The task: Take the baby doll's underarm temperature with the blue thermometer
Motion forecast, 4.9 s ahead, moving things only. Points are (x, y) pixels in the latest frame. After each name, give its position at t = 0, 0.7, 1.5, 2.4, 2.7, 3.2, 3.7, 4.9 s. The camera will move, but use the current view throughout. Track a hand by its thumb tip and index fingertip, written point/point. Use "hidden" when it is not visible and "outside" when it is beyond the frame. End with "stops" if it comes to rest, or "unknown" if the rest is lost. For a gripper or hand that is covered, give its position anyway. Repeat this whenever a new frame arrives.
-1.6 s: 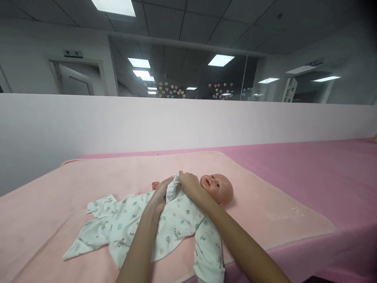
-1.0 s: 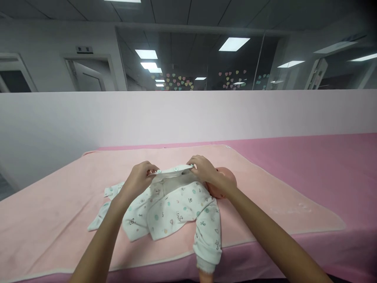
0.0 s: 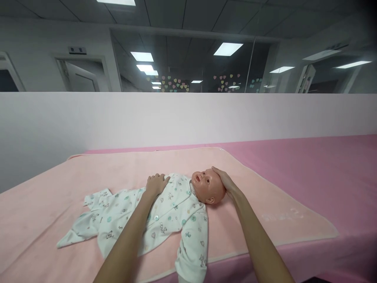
left hand: (169, 177)/(166, 178) (168, 179)/(162, 187) stops
right hand: (211, 168)/(205, 172) (221, 165)/(214, 164) (214, 173)/(205, 178) (214, 169)/(207, 175) (221, 167)/(216, 171) (205, 174)/(202, 175) (211, 170)/(208, 172) (216, 169)/(207, 173)

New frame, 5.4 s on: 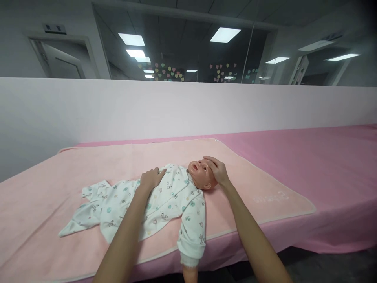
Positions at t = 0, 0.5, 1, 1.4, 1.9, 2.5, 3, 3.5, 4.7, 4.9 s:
left hand: (166, 170)/(161, 175) (166, 170)/(161, 175) (166, 170)/(160, 175) (166, 170)/(160, 175) (166, 170)/(160, 175) (166, 170)/(161, 175) (166, 170)/(161, 175) (169, 167)/(168, 162) (168, 164)/(169, 168) (167, 163)/(170, 165)
right hand: (211, 159)/(207, 158) (213, 157)/(201, 164) (217, 155)/(212, 159) (213, 160)/(209, 164) (215, 156)/(211, 158) (210, 161)/(201, 166) (210, 157)/(203, 161) (211, 161)/(199, 167) (176, 172)/(174, 174) (188, 169)/(183, 171)

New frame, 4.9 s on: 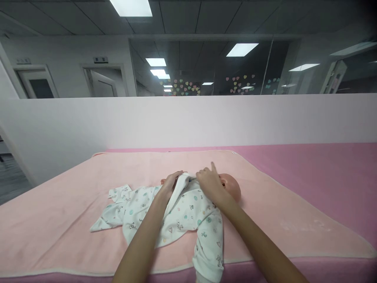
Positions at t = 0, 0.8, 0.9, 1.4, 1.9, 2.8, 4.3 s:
left hand: (184, 172)/(187, 174) (199, 187)/(204, 189) (198, 188)/(203, 189) (196, 188)/(199, 184) (199, 186)/(200, 186) (199, 186)/(200, 185) (196, 191)/(197, 186)
right hand: (205, 180)/(200, 181) (262, 223)/(256, 223) (267, 226)/(261, 227) (202, 191)/(197, 186) (204, 192)/(200, 185) (202, 191)/(199, 186) (202, 194)/(198, 193)

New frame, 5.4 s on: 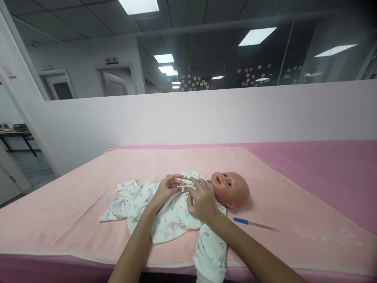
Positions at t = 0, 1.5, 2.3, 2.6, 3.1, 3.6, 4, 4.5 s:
left hand: (184, 189)/(185, 178) (190, 196)/(186, 189) (191, 194)/(188, 192) (191, 194)/(186, 193) (189, 194)/(186, 194) (187, 194)/(186, 192) (188, 194)/(185, 185) (186, 192)/(185, 187)

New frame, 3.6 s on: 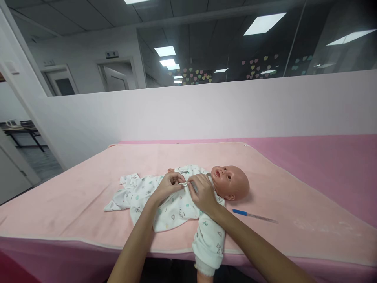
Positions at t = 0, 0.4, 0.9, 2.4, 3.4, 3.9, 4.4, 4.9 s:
left hand: (186, 186)/(185, 184) (187, 186)/(184, 177) (185, 185)/(184, 179) (182, 184)/(186, 179) (164, 188)/(168, 184) (165, 189)/(170, 190) (168, 192)/(172, 190) (171, 194)/(173, 191)
right hand: (190, 183)/(188, 186) (190, 183)/(189, 186) (187, 186)/(187, 186) (185, 186)/(184, 183) (174, 190)/(169, 191) (172, 191)/(172, 193) (175, 187)/(174, 191) (176, 188)/(175, 192)

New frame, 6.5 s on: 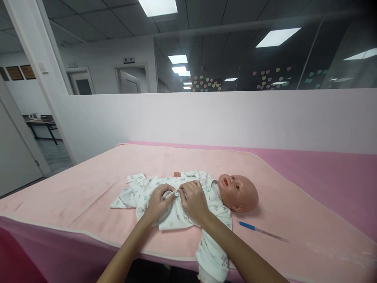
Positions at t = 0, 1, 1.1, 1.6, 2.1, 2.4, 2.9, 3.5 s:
blue-capped thermometer: (263, 232) (263, 232) (263, 232) (263, 232) (263, 230) (259, 214) (260, 219) (241, 210)
left hand: (176, 193)/(176, 195) (177, 193)/(179, 194) (178, 194)/(179, 195) (170, 190)/(171, 189) (166, 188)/(168, 188) stops
right hand: (181, 189)/(181, 194) (183, 191)/(183, 193) (183, 191)/(183, 194) (203, 201)/(199, 194) (280, 233)/(275, 235) (266, 208)/(264, 215) (253, 207)/(254, 227) (229, 187)/(227, 201)

